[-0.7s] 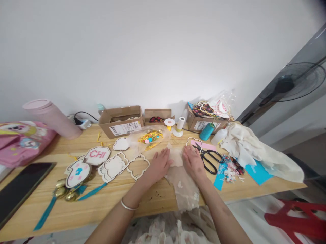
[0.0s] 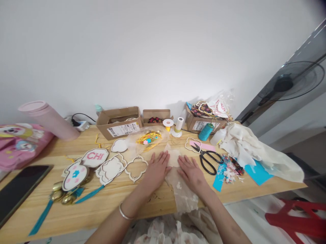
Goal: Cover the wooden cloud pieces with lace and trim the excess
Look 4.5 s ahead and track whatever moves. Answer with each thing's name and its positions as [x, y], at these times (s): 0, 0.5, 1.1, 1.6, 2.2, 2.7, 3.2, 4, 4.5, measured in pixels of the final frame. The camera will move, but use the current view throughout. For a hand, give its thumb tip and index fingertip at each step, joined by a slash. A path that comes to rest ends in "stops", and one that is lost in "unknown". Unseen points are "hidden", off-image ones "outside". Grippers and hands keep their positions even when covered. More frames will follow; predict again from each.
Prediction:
sheer cream lace piece: [181, 186] [181, 186] [181, 186] [181, 186] [181, 186] [181, 186] [181, 186] [176, 181] [173, 181]
left hand: [170, 166]/[171, 155] [167, 165]/[164, 154] [172, 176]/[170, 162] [159, 186]/[164, 181] [177, 187]/[179, 172] [178, 187]/[179, 173] [177, 187]/[179, 174] [171, 147]/[171, 149] [174, 148]/[172, 144]
right hand: [180, 168]/[178, 160] [173, 163]/[173, 152] [173, 163]/[172, 152] [181, 156]/[179, 145] [193, 150]/[188, 143] [192, 152]/[190, 144] [190, 152]/[188, 146] [180, 174]/[176, 167] [180, 175]/[176, 167]

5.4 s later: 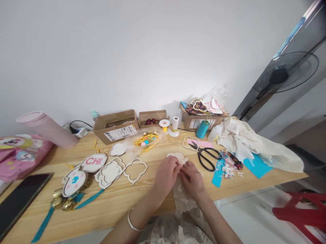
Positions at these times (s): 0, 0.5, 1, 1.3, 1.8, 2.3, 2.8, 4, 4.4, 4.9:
sheer cream lace piece: [181, 190] [183, 183] [181, 194] [184, 192] [181, 188] [180, 186] [175, 195] [175, 185] stops
solid wooden cloud piece: [176, 159] [179, 160] [175, 165] [174, 165] [171, 166] stops
left hand: [180, 161]/[180, 165] [180, 154]/[177, 158] [176, 156]/[180, 160] [174, 160]/[179, 158] [164, 172]/[168, 174] [165, 168]/[165, 172] [163, 172]/[163, 174] [162, 162]/[161, 161] [160, 164]/[160, 163] [160, 165]/[159, 162]
right hand: [181, 170]/[175, 166] [182, 160]/[182, 155] [191, 185]/[188, 188] [186, 175]/[185, 178] [186, 163]/[184, 163] [184, 157]/[183, 159] [188, 167]/[189, 168] [184, 156]/[183, 157] stops

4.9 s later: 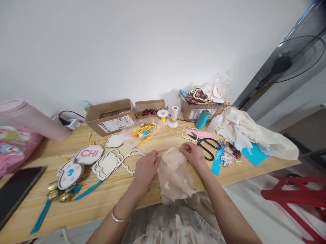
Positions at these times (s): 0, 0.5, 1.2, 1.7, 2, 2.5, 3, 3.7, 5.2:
sheer cream lace piece: [175, 175] [179, 177] [179, 176] [178, 178] [178, 180] [176, 178] [179, 179] [178, 175] [174, 185]
left hand: [158, 156]/[158, 154] [175, 171]/[174, 159] [174, 178]/[172, 159] [174, 181]/[176, 162] [173, 181]/[174, 163] [169, 183]/[170, 163] [175, 178]/[172, 160] [170, 160]/[165, 147] [173, 168]/[171, 168]
right hand: [182, 148]/[182, 147] [177, 146]/[177, 145] [178, 146]/[177, 142] [181, 173]/[177, 158] [170, 164]/[167, 151] [170, 164]/[169, 147] [172, 161]/[170, 147] [177, 145]/[174, 139] [188, 149]/[180, 142]

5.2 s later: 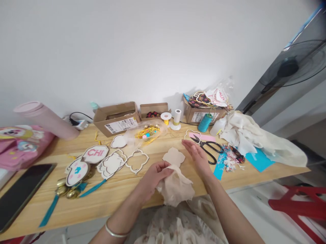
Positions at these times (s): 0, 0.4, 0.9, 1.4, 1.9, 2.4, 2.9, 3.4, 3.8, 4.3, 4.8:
sheer cream lace piece: [176, 186] [179, 179] [183, 179] [181, 181] [180, 181] [186, 175] [185, 174] [185, 173] [182, 180] [181, 180] [181, 174]
left hand: [175, 169]/[173, 170] [179, 175]/[172, 172] [172, 166]/[174, 167] [175, 162]/[177, 163] [172, 159]/[175, 164] [172, 162]/[172, 164] [167, 160]/[166, 156] [167, 160]/[166, 155] [167, 163]/[167, 159] [167, 167]/[167, 162] [164, 158]/[165, 155]
right hand: [191, 152]/[183, 144] [189, 161]/[187, 162] [187, 159]/[184, 160] [178, 159]/[177, 159] [179, 156]/[176, 155] [176, 149]/[177, 154] [173, 148]/[173, 151] [173, 148]/[174, 151] [179, 155]/[179, 157] [181, 157]/[180, 159] [176, 146]/[173, 148]

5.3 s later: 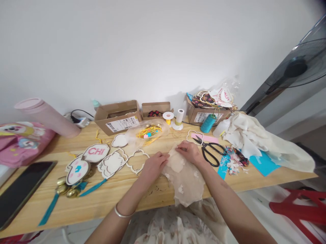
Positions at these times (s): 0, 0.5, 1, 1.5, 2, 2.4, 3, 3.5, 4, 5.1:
left hand: [167, 161]/[171, 158] [170, 164]/[174, 157] [187, 183]/[182, 162] [186, 183]/[183, 163] [187, 183]/[186, 164] [184, 184]/[181, 163] [184, 184]/[183, 164] [171, 167]/[170, 159] [167, 163]/[165, 164] [173, 164]/[174, 161]
right hand: [177, 149]/[176, 150] [177, 149]/[177, 150] [178, 148]/[176, 149] [179, 147]/[177, 148] [180, 146]/[178, 144] [181, 149]/[178, 145] [182, 146]/[178, 145] [179, 151]/[177, 145] [180, 152]/[176, 146] [187, 152]/[181, 146]

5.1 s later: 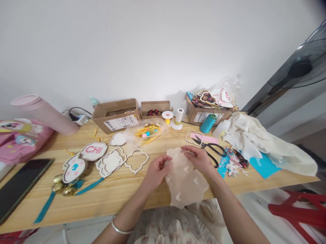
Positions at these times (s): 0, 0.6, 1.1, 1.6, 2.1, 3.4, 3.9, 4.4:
left hand: [171, 164]/[172, 161] [168, 163]/[171, 154] [168, 162]/[172, 156] [168, 155]/[168, 151] [165, 153]/[167, 155] [165, 154]/[166, 153] [164, 154]/[166, 151] [172, 160]/[173, 152]
right hand: [185, 152]/[179, 146] [181, 147]/[174, 144] [180, 147]/[174, 143] [180, 148]/[174, 142] [178, 147]/[173, 140] [181, 147]/[177, 138] stops

